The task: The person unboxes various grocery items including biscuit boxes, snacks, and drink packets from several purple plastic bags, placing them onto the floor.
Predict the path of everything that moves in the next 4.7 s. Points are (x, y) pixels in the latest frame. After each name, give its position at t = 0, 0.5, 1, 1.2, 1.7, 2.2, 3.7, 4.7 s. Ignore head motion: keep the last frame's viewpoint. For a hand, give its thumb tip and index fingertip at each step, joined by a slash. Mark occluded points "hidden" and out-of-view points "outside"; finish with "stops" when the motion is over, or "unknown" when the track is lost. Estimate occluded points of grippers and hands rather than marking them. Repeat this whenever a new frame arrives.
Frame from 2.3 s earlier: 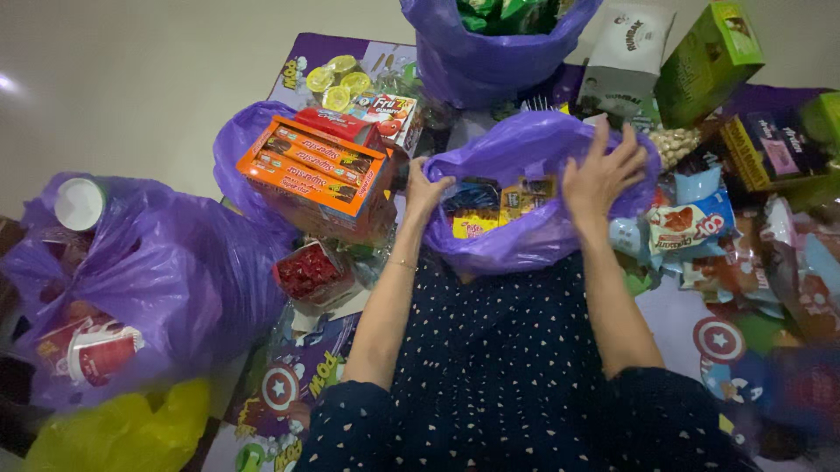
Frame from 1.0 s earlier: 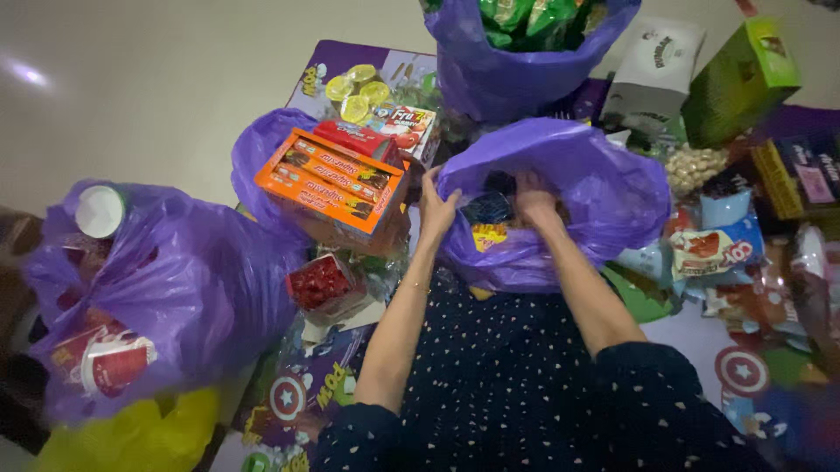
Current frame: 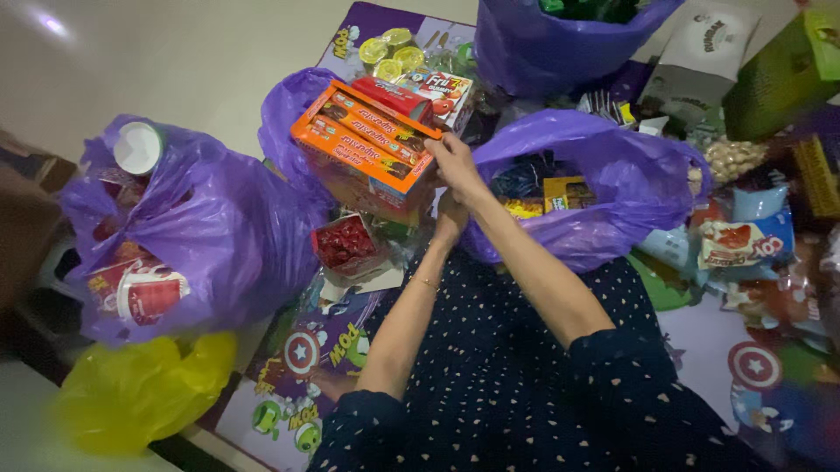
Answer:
purple plastic bag: (584, 190) (585, 187) (575, 191) (571, 186) (547, 188) (551, 201) (545, 196) (552, 190)
orange snack box: (367, 147) (477, 179) (576, 220) (561, 208) (502, 196) (503, 201) (521, 183) (513, 173)
left hand: (474, 188)/(470, 177) (473, 204)/(467, 189) (476, 190)/(464, 156) (481, 184)/(470, 149) (477, 191)/(468, 154) (451, 201)/(463, 171) (543, 226)/(539, 185) (522, 206)/(513, 166)
right hand: (429, 141)/(427, 147) (560, 171)/(552, 178) (635, 233)/(632, 235) (610, 223)/(610, 223) (511, 262)/(530, 242) (570, 269)/(586, 267) (612, 202)/(607, 196) (556, 193)/(570, 166)

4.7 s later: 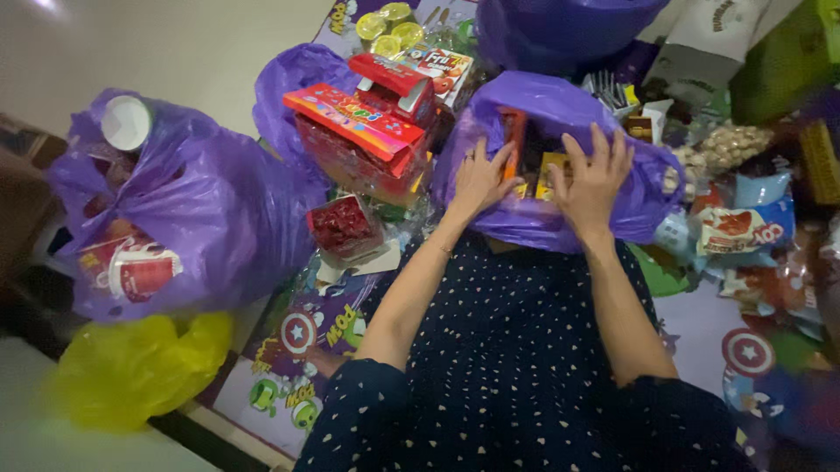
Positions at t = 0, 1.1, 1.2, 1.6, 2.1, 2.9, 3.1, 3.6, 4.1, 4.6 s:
purple plastic bag: (551, 164) (551, 155) (552, 155) (558, 151) (531, 187) (543, 166) (549, 162) (545, 163) (515, 176) (542, 175)
orange snack box: (512, 147) (480, 148) (480, 149) (486, 144) (491, 159) (488, 165) (488, 165) (498, 148) stops
red and white Astor box: (345, 229) (339, 219) (338, 219) (402, 179) (571, 154) (539, 177) (539, 177) (550, 186) stops
left hand: (520, 181)/(512, 140) (471, 186)/(462, 159) (471, 186)/(464, 160) (467, 194)/(461, 166) (471, 177)/(469, 148) (455, 175)/(466, 144) (468, 163)/(455, 137) (443, 143)/(443, 135) (441, 121)/(439, 112) (483, 142)/(476, 107)
right hand: (554, 167)/(570, 139) (364, 230)/(355, 187) (363, 233)/(355, 188) (422, 206)/(439, 134) (577, 180)/(642, 97) (551, 154)/(579, 125) (561, 157)/(588, 124) (601, 171)/(686, 129) (595, 175)/(595, 166) (586, 175)/(614, 144)

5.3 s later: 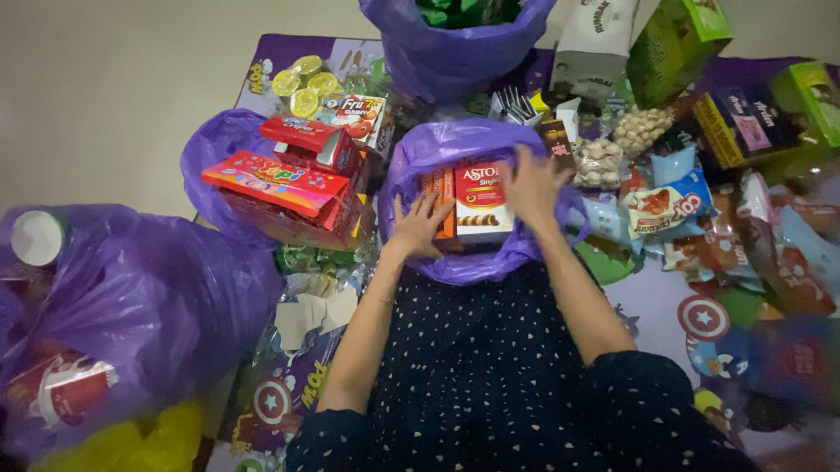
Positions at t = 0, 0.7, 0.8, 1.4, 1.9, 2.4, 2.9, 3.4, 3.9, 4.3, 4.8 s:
purple plastic bag: (470, 201) (472, 194) (472, 193) (479, 198) (486, 202) (484, 195) (483, 190) (486, 189) (488, 185) (489, 179) (483, 185)
orange snack box: (438, 197) (457, 163) stops
bundle of white and brown sachets: (513, 106) (520, 106) (521, 106) (567, 91) (608, 124) (603, 162) (586, 145) (553, 133) (520, 129) (512, 132) (498, 143)
left hand: (439, 259)/(450, 200) (465, 150)/(462, 99) (466, 147)/(460, 103) (498, 174)/(492, 155) (521, 143)/(519, 139) (506, 175)/(503, 172) (535, 210)/(536, 201) (489, 114)/(505, 70) (496, 99)/(509, 87) (506, 97)/(520, 84) (499, 108)/(511, 95)
right hand: (496, 167)/(522, 145) (518, 136)/(544, 105) (518, 133)/(548, 108) (565, 114)/(601, 92) (619, 155)/(661, 140) (598, 189)/(641, 173) (595, 177)/(634, 155) (570, 156)/(589, 133) (559, 141)/(548, 115) (546, 132)/(533, 112) (511, 162)/(526, 139)

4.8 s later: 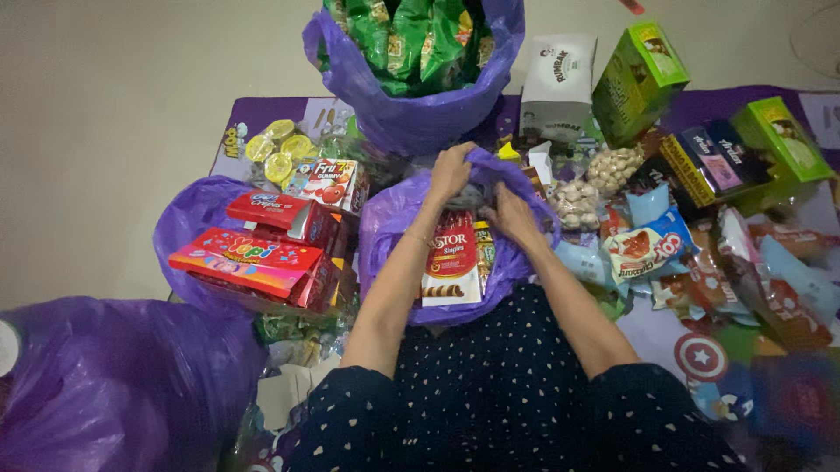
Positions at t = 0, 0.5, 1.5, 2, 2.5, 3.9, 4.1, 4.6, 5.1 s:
purple plastic bag: (459, 236) (468, 234) (460, 242) (448, 254) (440, 253) (444, 248) (451, 248) (446, 240) (435, 244)
red and white Astor box: (450, 258) (450, 258) (450, 258) (450, 258) (450, 258) (459, 276) (453, 269) (442, 264) (442, 264)
left hand: (466, 161)/(476, 148) (451, 161)/(456, 152) (434, 213)/(419, 193) (397, 265)/(371, 255) (363, 216)/(367, 214) (483, 272)/(481, 239) (479, 272)/(461, 226) (423, 199)/(409, 167) (429, 234)/(419, 208)
right hand: (484, 210)/(496, 186) (501, 212)/(506, 206) (489, 223)/(485, 211) (501, 259)/(515, 243) (484, 252)/(488, 240) (513, 239)/(529, 224) (543, 239)/(554, 227) (518, 224)/(542, 188) (496, 284)/(507, 247)

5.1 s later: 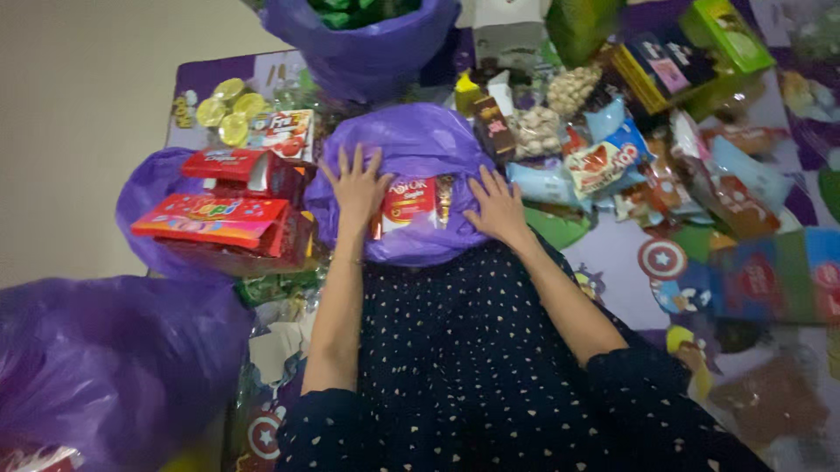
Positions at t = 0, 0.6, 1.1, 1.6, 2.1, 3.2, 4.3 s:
purple plastic bag: (400, 184) (405, 188) (413, 186) (422, 191) (427, 188) (419, 190) (419, 190)
red and white Astor box: (409, 205) (411, 217) (418, 222) stops
blue Slai O'lai biscuit box: (774, 278) (774, 278) (774, 278) (801, 297) (732, 282) (530, 232) (532, 241)
left hand: (393, 174)/(379, 149) (444, 179)/(431, 142) (453, 193)/(443, 153) (477, 185)/(468, 155) (483, 196)/(479, 173) (499, 230)/(463, 197) (532, 242)/(492, 224)
right hand: (465, 215)/(471, 178) (498, 221)/(501, 197) (613, 231)/(620, 216) (791, 294)/outside (740, 281)/(783, 293) (572, 230)/(599, 204) (567, 235)/(597, 187)

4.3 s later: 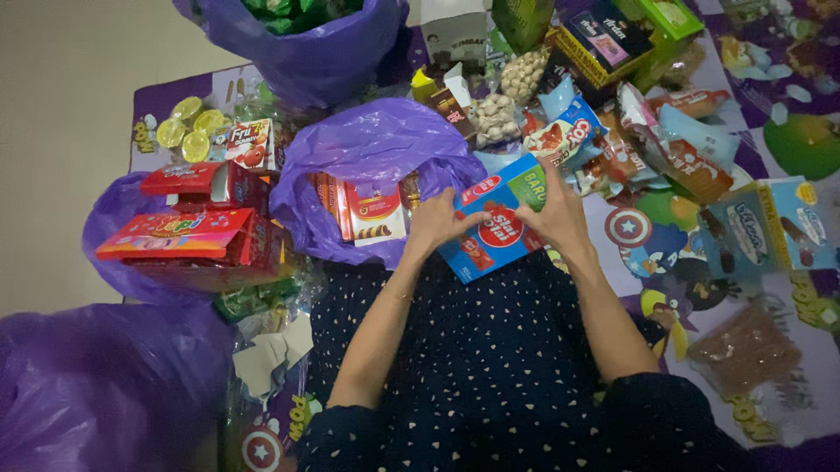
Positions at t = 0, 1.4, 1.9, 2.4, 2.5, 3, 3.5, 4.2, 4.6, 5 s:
blue Slai O'lai biscuit box: (495, 219) (489, 220) (488, 222) (487, 217) (486, 216) (486, 220) (497, 237) (499, 213) (491, 189) (526, 172)
green cardboard box flap: hidden hidden hidden hidden hidden (522, 168) (547, 177) (574, 214) (594, 243) hidden
left hand: (489, 218)/(451, 207) (483, 218)/(444, 207) (481, 219)/(441, 210) (479, 212)/(436, 210) (480, 212)/(435, 208) (474, 225)/(435, 218) (469, 245)/(444, 218) (463, 221)/(446, 206) (449, 194)/(444, 195) (475, 148)/(448, 138)
right hand: (520, 207)/(541, 156) (514, 212)/(526, 146) (511, 210)/(523, 147) (510, 210)/(522, 146) (512, 201)/(523, 149) (536, 181)/(530, 145) (566, 168)/(559, 168) (571, 195)/(533, 173) (507, 200)/(517, 161) (545, 185)/(570, 146)

